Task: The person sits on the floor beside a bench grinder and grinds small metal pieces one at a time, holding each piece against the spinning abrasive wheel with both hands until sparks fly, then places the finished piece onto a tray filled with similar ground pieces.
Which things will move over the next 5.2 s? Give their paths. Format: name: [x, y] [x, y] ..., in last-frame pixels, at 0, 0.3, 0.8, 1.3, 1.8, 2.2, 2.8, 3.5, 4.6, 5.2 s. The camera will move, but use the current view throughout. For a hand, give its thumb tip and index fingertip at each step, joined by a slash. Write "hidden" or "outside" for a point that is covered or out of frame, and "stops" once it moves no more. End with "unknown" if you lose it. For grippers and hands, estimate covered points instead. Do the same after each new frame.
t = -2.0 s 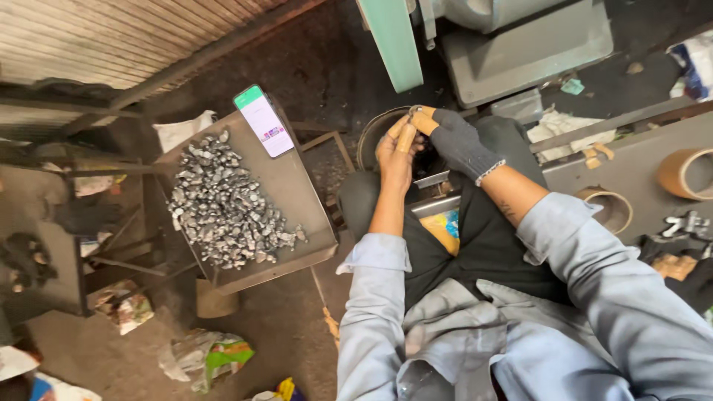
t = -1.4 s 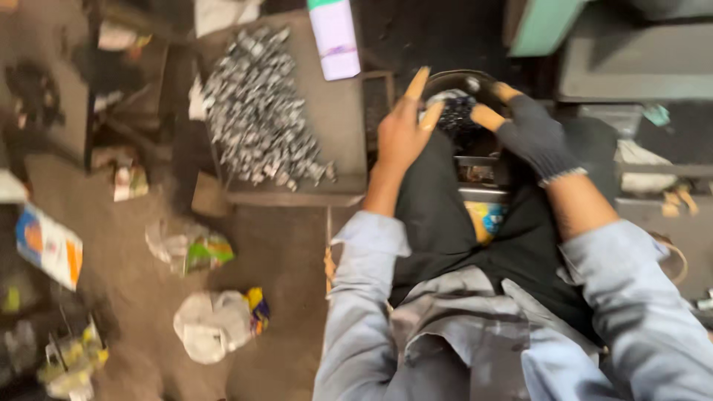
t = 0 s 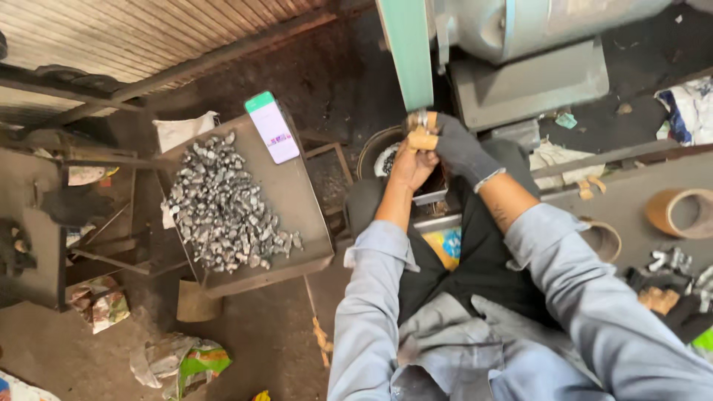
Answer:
small shiny metal piece: [421, 119] [416, 122] [427, 180] [417, 173] [449, 168] [440, 158] [404, 117] [424, 122] [392, 120] hidden
small shiny metal piece: [296, 239] [296, 239] [296, 239] [296, 239] [296, 239] [296, 239] [296, 239] [296, 239] [296, 239] [288, 225]
left hand: [419, 131]/[427, 127] [417, 130]/[423, 131] [394, 172]/[386, 160] [347, 159]/[330, 147] [456, 180]/[438, 158] [442, 166]/[432, 148] [398, 114]/[399, 105] [439, 133]/[438, 132] [391, 113]/[386, 105] [295, 230]/[299, 213]
right hand: [417, 141]/[411, 133] [406, 134]/[403, 131] [417, 198]/[421, 178] [410, 186]/[414, 179] [454, 142]/[443, 151] [446, 138]/[438, 144] [402, 142]/[392, 125] [424, 124]/[422, 131] [407, 157]/[386, 131] [398, 205]/[395, 183]

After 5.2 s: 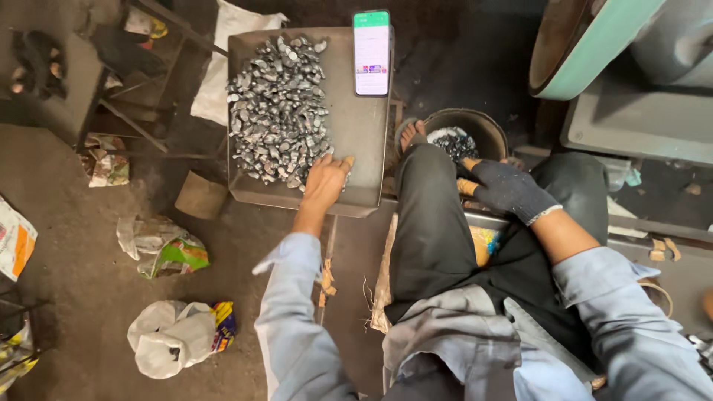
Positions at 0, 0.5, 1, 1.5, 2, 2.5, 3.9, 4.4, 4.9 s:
small shiny metal piece: [341, 163] [530, 167] [535, 112] [527, 159] [523, 100] [545, 118] [509, 96] hidden hidden
small shiny metal piece: hidden hidden hidden hidden hidden hidden hidden [381, 152] [528, 186]
left hand: [341, 170]/[350, 155] [515, 176]/[524, 166] [519, 117]/[525, 119] [505, 164]/[504, 157] [498, 97]/[501, 85] [528, 146]/[527, 140] [473, 116]/[467, 93] [392, 160]/[380, 137] [518, 189]/[526, 189]
right hand: [461, 187]/[464, 165] [526, 167]/[514, 158] [509, 126]/[509, 120] [525, 164]/[544, 138] [503, 116]/[495, 112] [532, 133]/[521, 135] [500, 125]/[491, 107] [461, 167]/[469, 146] [541, 173]/[520, 169]

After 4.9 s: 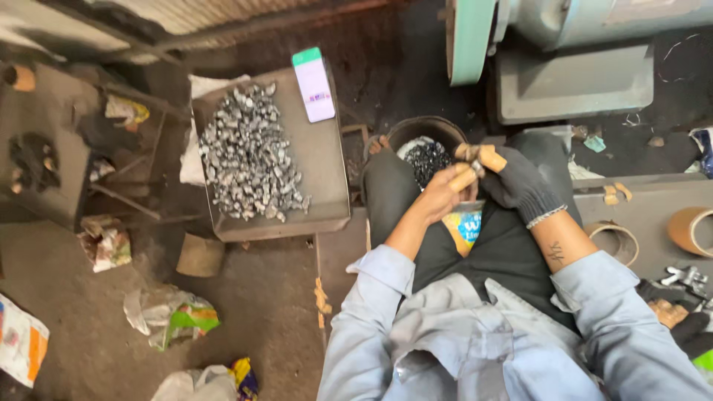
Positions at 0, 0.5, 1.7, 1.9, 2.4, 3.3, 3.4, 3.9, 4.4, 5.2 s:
small shiny metal piece: [477, 167] [450, 105] [447, 103] [461, 123] [457, 106] [436, 98] [435, 113] hidden hidden hidden
small shiny metal piece: hidden hidden hidden hidden hidden hidden hidden [349, 159] [471, 157] [456, 139]
left hand: [471, 173]/[478, 171] [458, 107]/[460, 101] [446, 119]/[442, 107] [472, 142]/[470, 131] [464, 123]/[461, 118] [424, 94]/[424, 85] [391, 133]/[382, 119] [354, 169]/[344, 152] [474, 162]/[479, 164] [453, 145]/[453, 143]
right hand: [482, 152]/[465, 153] [443, 110]/[445, 113] [443, 127]/[440, 104] [460, 127]/[456, 128] [458, 103]/[464, 99] [429, 131]/[421, 111] [429, 150]/[431, 129] [418, 171]/[423, 141] [474, 148]/[458, 147] [461, 147]/[469, 111]

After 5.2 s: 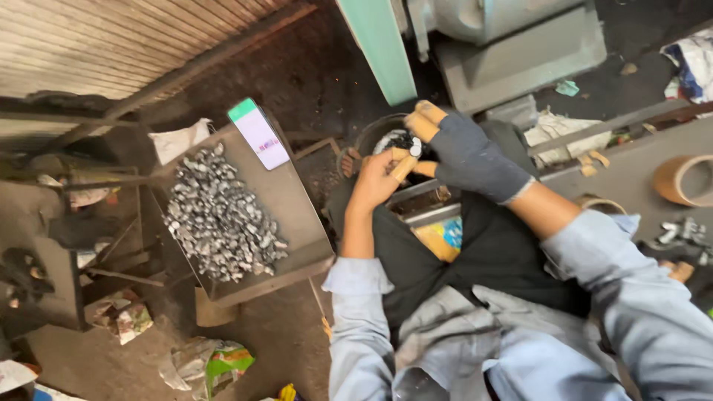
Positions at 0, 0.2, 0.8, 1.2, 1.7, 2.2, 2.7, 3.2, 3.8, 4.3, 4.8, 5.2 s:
small shiny metal piece: [414, 148] [422, 127] [384, 120] [402, 109] [409, 113] [392, 110] hidden hidden hidden hidden hidden hidden
handful of small metal pieces: hidden hidden hidden hidden hidden hidden hidden [296, 221] [304, 236] [310, 248] [298, 243] [295, 226]
left hand: [413, 156]/[412, 152] [418, 156]/[405, 140] [392, 138]/[390, 125] [421, 126]/[421, 119] [416, 127]/[409, 119] [382, 103]/[381, 93] [316, 192]/[307, 180] [306, 226]/[302, 212] [320, 231]/[306, 220] [319, 239]/[304, 233] [309, 228]/[286, 229] [305, 212]/[291, 207]
right hand: [418, 165]/[415, 127] [416, 145]/[414, 135] [394, 150]/[387, 126] [406, 118]/[406, 119] [401, 120]/[407, 115] [390, 127]/[381, 121] [397, 174]/[404, 151] [400, 199]/[398, 176] [415, 207]/[407, 185] [417, 225]/[419, 212] [413, 216]/[410, 204] [414, 196]/[414, 171]

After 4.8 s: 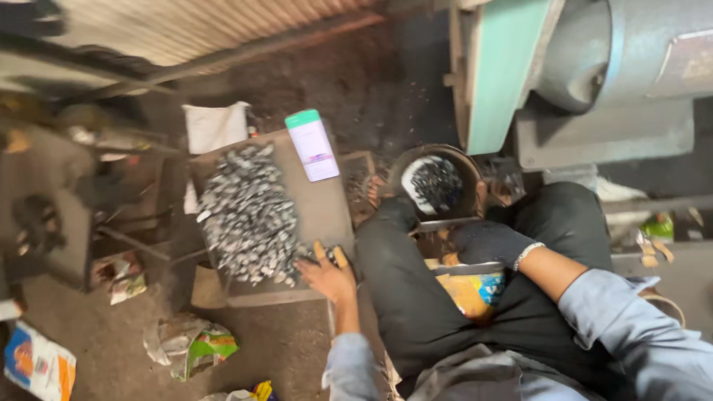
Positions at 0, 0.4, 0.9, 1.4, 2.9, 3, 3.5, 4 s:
handful of small metal pieces: [322, 257] [325, 241] [335, 244] [346, 247] [437, 289] [436, 294] [412, 295] [392, 263]
left hand: [336, 245]/[313, 240] [339, 230]/[325, 222] [339, 220]/[319, 210] [361, 234]/[350, 222] [413, 252]/[446, 252] [406, 258]/[437, 259] [384, 262]/[405, 262] [370, 234]/[374, 220]
right hand: [451, 262]/[447, 246] [454, 240]/[458, 214] [449, 261]/[457, 243] [449, 263]/[455, 238] [456, 264]/[447, 255] [458, 265]/[449, 255] [452, 261]/[444, 251] [458, 263]/[450, 251]

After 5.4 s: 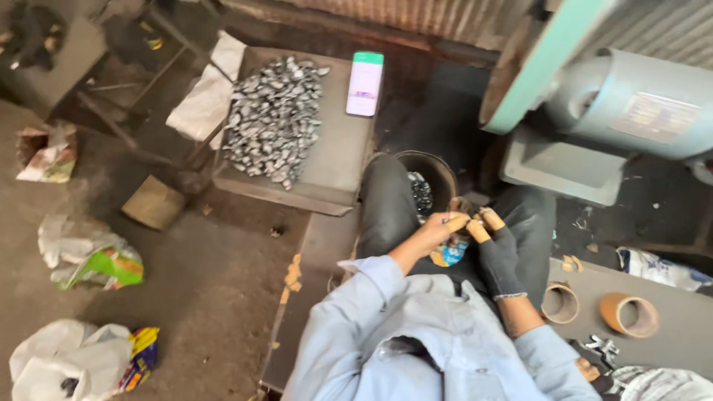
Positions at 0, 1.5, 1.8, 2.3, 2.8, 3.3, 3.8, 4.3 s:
handful of small metal pieces: [452, 235] [453, 197] hidden hidden hidden hidden hidden hidden
small shiny metal piece: [477, 215] [484, 177] [464, 142] [476, 167] [476, 154] [473, 147] [444, 162] hidden
left hand: [468, 215]/[474, 218] [469, 194]/[469, 174] [459, 142]/[458, 134] [471, 183]/[470, 177] [472, 169]/[469, 163] [464, 148]/[465, 144] [450, 147]/[444, 138] [467, 221]/[472, 224]
right hand: [471, 221]/[474, 208] [481, 181]/[473, 180] [461, 155]/[452, 150] [477, 170]/[475, 166] [477, 153]/[477, 157] [475, 156]/[464, 154] [451, 172]/[446, 168] [474, 210]/[473, 193]

